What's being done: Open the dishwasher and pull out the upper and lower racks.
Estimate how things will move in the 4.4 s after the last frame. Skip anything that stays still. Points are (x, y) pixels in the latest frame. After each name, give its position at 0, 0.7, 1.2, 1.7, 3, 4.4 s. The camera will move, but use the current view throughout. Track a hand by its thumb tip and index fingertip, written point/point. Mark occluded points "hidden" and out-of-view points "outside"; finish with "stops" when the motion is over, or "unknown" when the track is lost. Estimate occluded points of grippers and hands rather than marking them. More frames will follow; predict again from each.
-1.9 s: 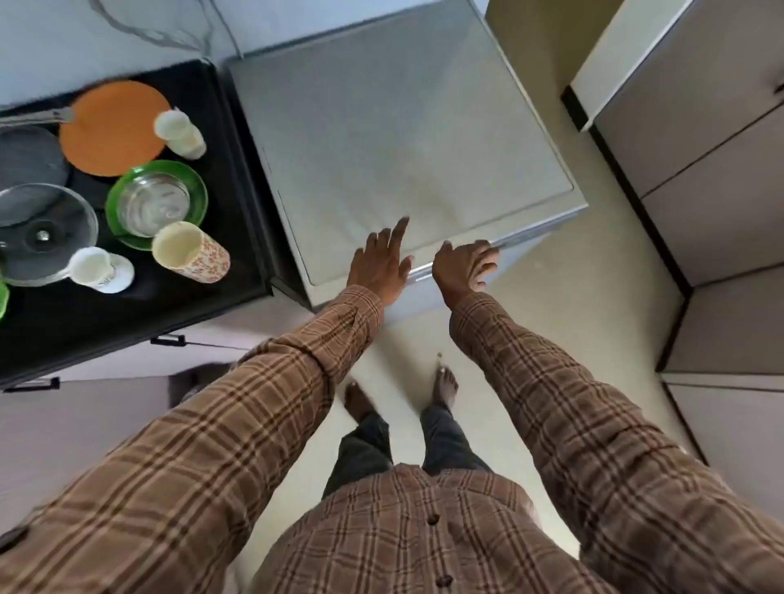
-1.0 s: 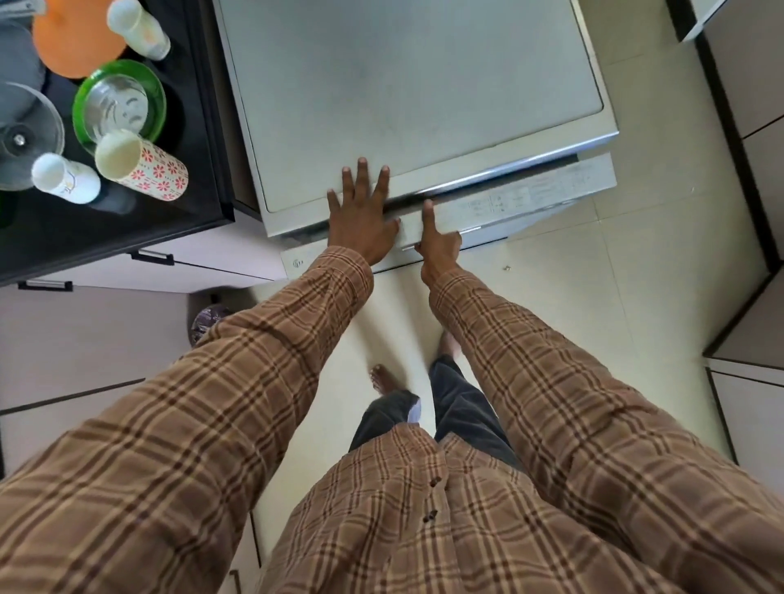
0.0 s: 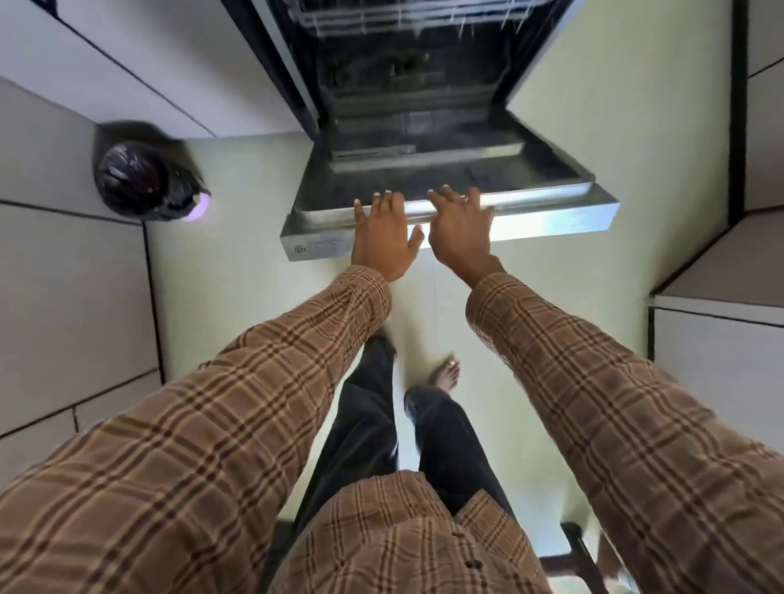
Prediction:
silver dishwasher door: (441, 184) (423, 250) (421, 233) (421, 218) stops
lower wire dishwasher rack: (410, 73) (410, 73) (410, 73) (410, 73) (422, 88) (424, 169)
left hand: (416, 228)/(399, 204) (412, 324)/(401, 306) (413, 317)/(404, 305) (407, 223)/(401, 198) (421, 171)/(412, 143) (432, 204)/(425, 181)
right hand: (440, 221)/(436, 190) (432, 319)/(425, 301) (432, 308)/(424, 291) (425, 215)/(418, 190) (434, 171)/(429, 139) (444, 204)/(439, 173)

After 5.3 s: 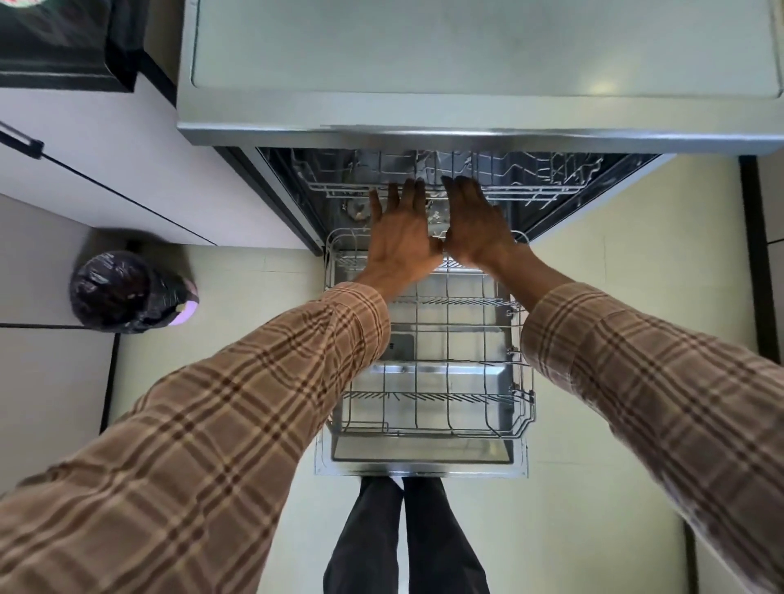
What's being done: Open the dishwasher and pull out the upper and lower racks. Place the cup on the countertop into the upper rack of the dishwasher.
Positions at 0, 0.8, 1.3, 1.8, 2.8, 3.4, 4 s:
upper wire dishwasher rack: (441, 174) (442, 219) (441, 306) (446, 326) (462, 319) stops
left hand: (457, 240)/(418, 179) (429, 378)/(416, 324) (442, 506)/(415, 449) (418, 556)/(407, 478) unknown
right hand: (441, 245)/(450, 179) (446, 377)/(450, 324) (443, 488)/(449, 441) (452, 534)/(437, 469) unknown

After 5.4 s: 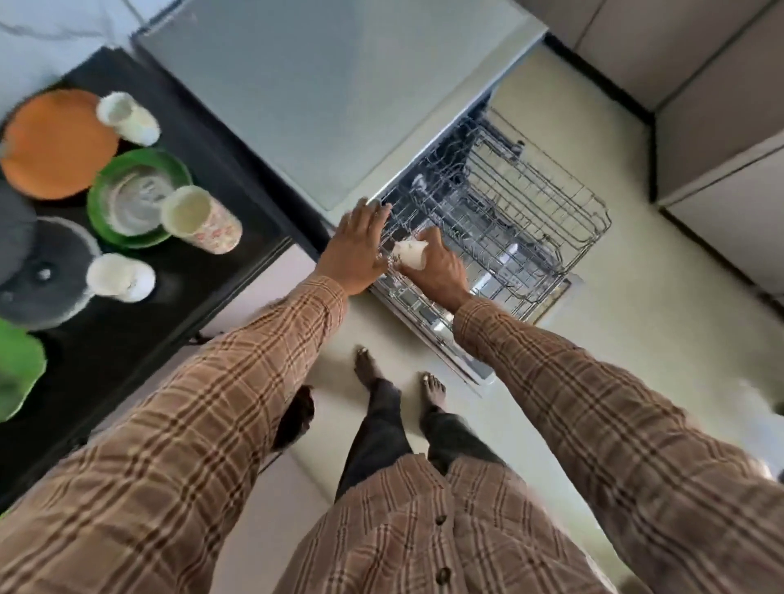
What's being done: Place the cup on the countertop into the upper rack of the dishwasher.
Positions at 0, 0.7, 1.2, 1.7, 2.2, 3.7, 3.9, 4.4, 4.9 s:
small white cup: (410, 254) (382, 228) stops
small white cup: hidden hidden hidden hidden hidden outside outside (55, 565) (315, 247)
left hand: (390, 260)/(383, 205) (386, 192)/(408, 148) (386, 194)/(408, 149) (389, 211)/(404, 146) (212, 241)/(153, 175) outside outside outside/(56, 572) (283, 241)/(285, 238)
right hand: (399, 264)/(421, 239) (375, 230)/(383, 207) (379, 240)/(379, 216) (436, 219)/(426, 196) (244, 208)/(217, 185) outside outside outside (305, 275)/(306, 234)

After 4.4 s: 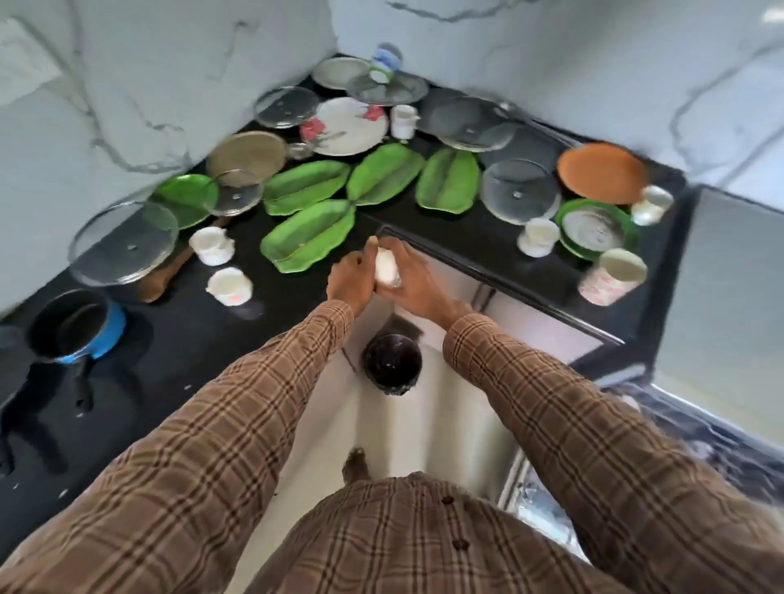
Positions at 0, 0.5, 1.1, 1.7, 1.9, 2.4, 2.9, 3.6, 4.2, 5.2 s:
small white cup: (387, 267) (653, 371) (629, 478) (623, 444) (621, 437) stops
small white cup with red motif: (229, 287) (229, 287) (229, 287) (229, 287) (229, 287) (229, 287) (229, 287) (229, 287) (229, 287) (353, 215)
left hand: (374, 240)/(378, 267) (657, 345)/(649, 344) (665, 422)/(740, 423) (678, 426)/(741, 420) (678, 426)/(741, 420) (670, 427)/(742, 420) (691, 430)/(757, 405) (415, 247)/(405, 185) (228, 305)/(203, 270) (336, 186)/(350, 211)
right hand: (371, 285)/(381, 244) (638, 371)/(667, 361) (640, 469)/(649, 493) (617, 427)/(645, 459) (612, 418)/(646, 453) (619, 443)/(641, 460) (743, 442)/(782, 422) (474, 241)/(483, 186) (268, 273)/(240, 233) (328, 226)/(342, 194)

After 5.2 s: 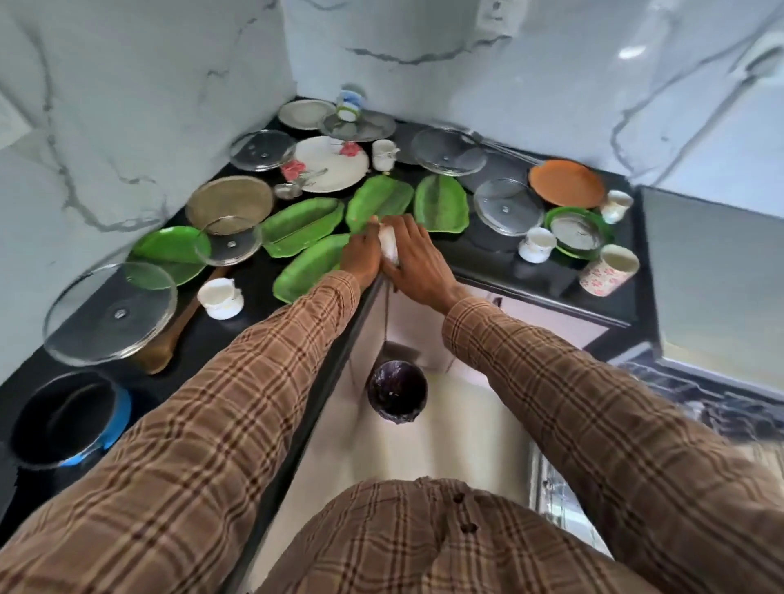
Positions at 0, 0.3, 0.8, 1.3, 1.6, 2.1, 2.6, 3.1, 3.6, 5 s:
small white cup with red motif: (388, 245) (536, 267) (750, 400) (707, 455) (655, 454) (629, 439) stops
left hand: (374, 219)/(382, 242) (528, 239)/(527, 267) (743, 393)/(752, 379) (727, 410)/(774, 401) (712, 408)/(770, 399) (715, 408)/(768, 399) (725, 417)/(783, 398) (722, 338)/(764, 289) (523, 239)/(525, 175) (231, 297)/(219, 278)
right hand: (379, 258)/(387, 225) (525, 276)/(543, 249) (733, 402)/(775, 396) (702, 449)/(731, 456) (647, 456)/(673, 452) (622, 445)/(649, 437) (701, 451)/(722, 435) (762, 353)/(774, 317) (573, 233)/(575, 176) (288, 284)/(261, 248)

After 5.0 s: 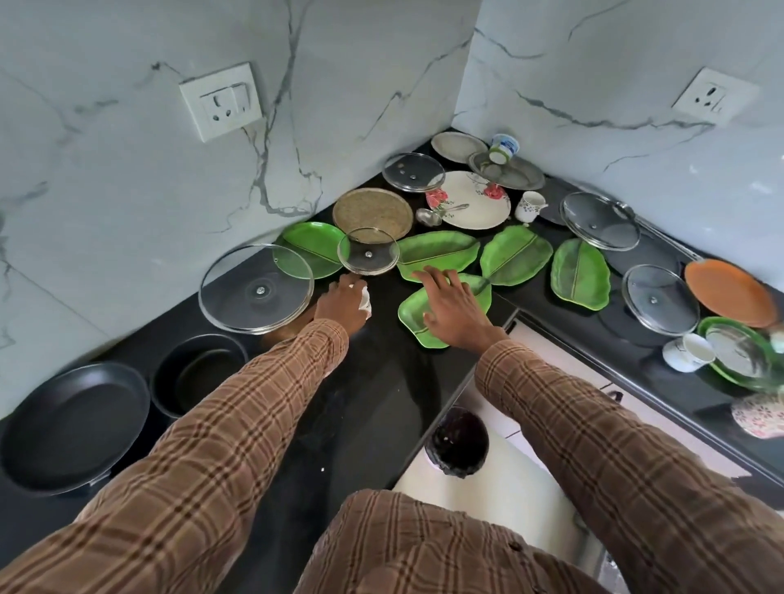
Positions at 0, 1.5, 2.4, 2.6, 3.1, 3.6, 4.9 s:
small white cup: (363, 300) outside outside outside stops
left hand: (366, 309)/(359, 287) outside outside outside outside outside (690, 355)/(706, 301)
right hand: (431, 318)/(418, 275) outside outside outside outside outside (731, 371)/(747, 334)

